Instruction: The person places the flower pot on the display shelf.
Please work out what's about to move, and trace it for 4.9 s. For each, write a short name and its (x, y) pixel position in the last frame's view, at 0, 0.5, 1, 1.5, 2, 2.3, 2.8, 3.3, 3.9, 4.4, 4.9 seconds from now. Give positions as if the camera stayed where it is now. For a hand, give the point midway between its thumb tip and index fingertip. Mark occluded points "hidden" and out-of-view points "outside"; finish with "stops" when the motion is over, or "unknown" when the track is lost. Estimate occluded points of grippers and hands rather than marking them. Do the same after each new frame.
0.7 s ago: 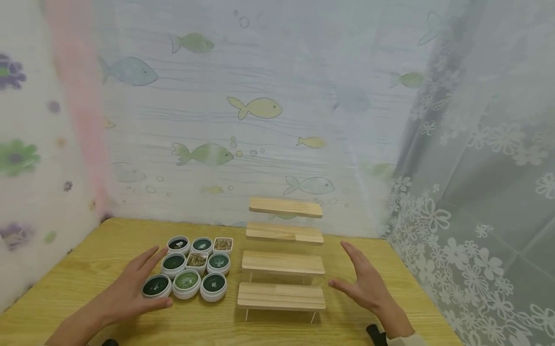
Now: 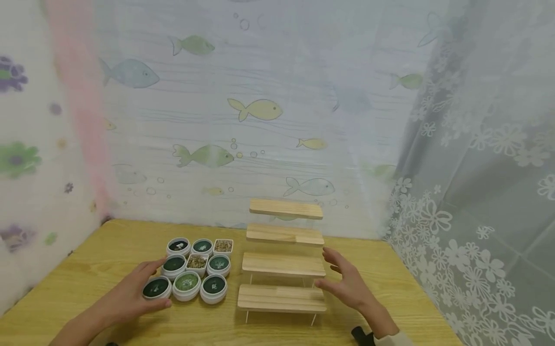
round white pot with dark green top: (157, 289) (157, 289) (157, 289) (156, 290) (156, 289) (154, 285) (180, 271) (238, 255) (276, 231) (300, 211) (308, 203)
left hand: (169, 280) (167, 282) (166, 287) (162, 290) (162, 289) (162, 284) (186, 269) (242, 253) (279, 229) (301, 210) (308, 202)

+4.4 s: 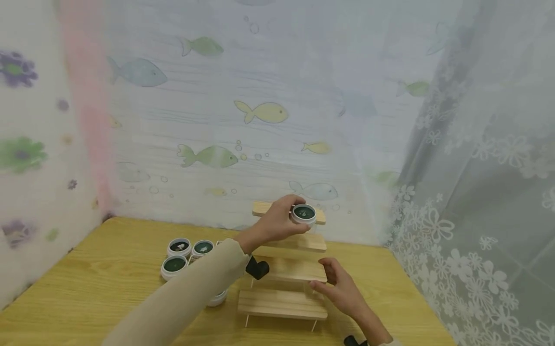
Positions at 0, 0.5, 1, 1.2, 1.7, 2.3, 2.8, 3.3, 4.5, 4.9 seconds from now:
round white pot with dark green top: (304, 215) (311, 207) stops
left hand: (305, 214) (312, 206) (314, 204) (314, 204) (301, 207) (266, 236) (227, 258) (201, 269) (193, 284) (190, 288)

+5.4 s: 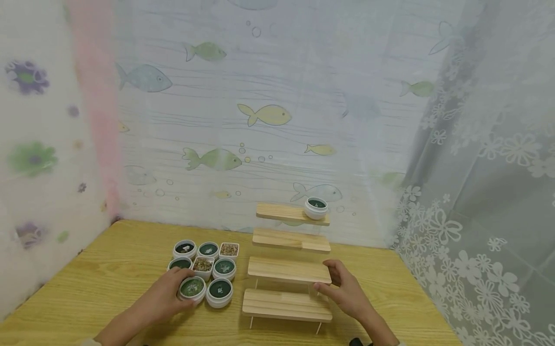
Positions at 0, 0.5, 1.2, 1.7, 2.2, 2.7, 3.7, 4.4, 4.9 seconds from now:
round white pot with light green top: (193, 289) (191, 287) (204, 269) (237, 256) (266, 235) (287, 213) (295, 205) stops
left hand: (195, 290) (194, 287) (207, 267) (239, 252) (267, 234) (286, 213) (294, 202) (289, 204) (274, 221)

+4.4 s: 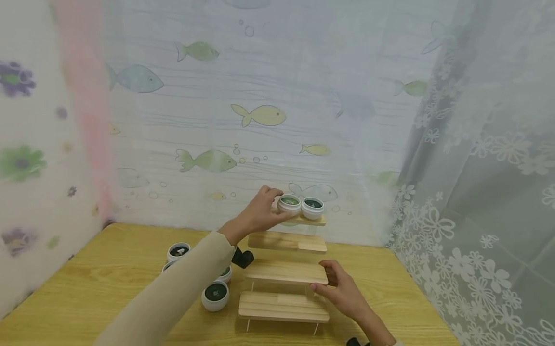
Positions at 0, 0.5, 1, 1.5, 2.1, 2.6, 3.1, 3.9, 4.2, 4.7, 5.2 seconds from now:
round white pot with dark green top: (215, 296) (215, 296) (215, 296) (215, 296) (215, 296) (216, 294) (216, 294) (216, 295) (217, 295) (217, 288) (223, 273)
left hand: (285, 204) (270, 222) (253, 247) (238, 267) (227, 283) (225, 288) (222, 291) (220, 294) (220, 294) (219, 288) (226, 273)

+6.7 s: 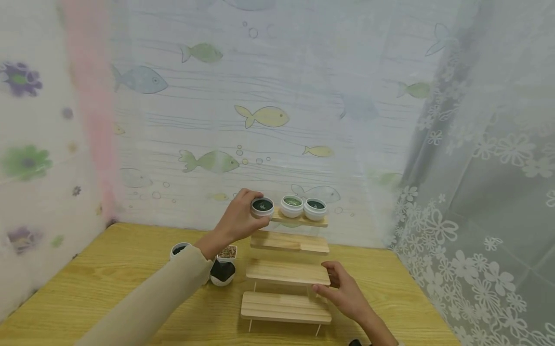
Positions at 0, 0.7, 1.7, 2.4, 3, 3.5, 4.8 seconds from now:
left hand: (264, 207) (269, 202) (269, 202) (254, 218) (243, 243) (229, 253) (201, 262)

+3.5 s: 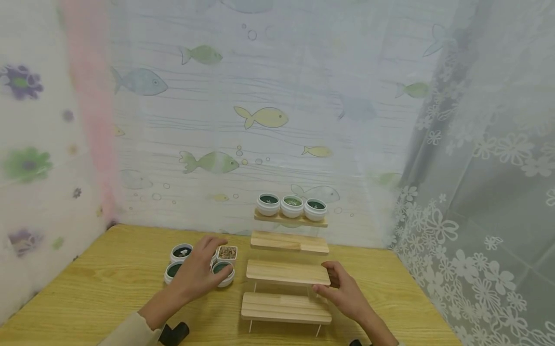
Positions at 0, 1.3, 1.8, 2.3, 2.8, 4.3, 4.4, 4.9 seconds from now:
round white pot with dark green top: (173, 273) (173, 273) (173, 273) (173, 273) (178, 273) (179, 268) (179, 268) (185, 265)
left hand: (229, 254) (201, 263) (196, 265) (190, 268) (185, 270) (183, 266) (184, 266) (190, 261)

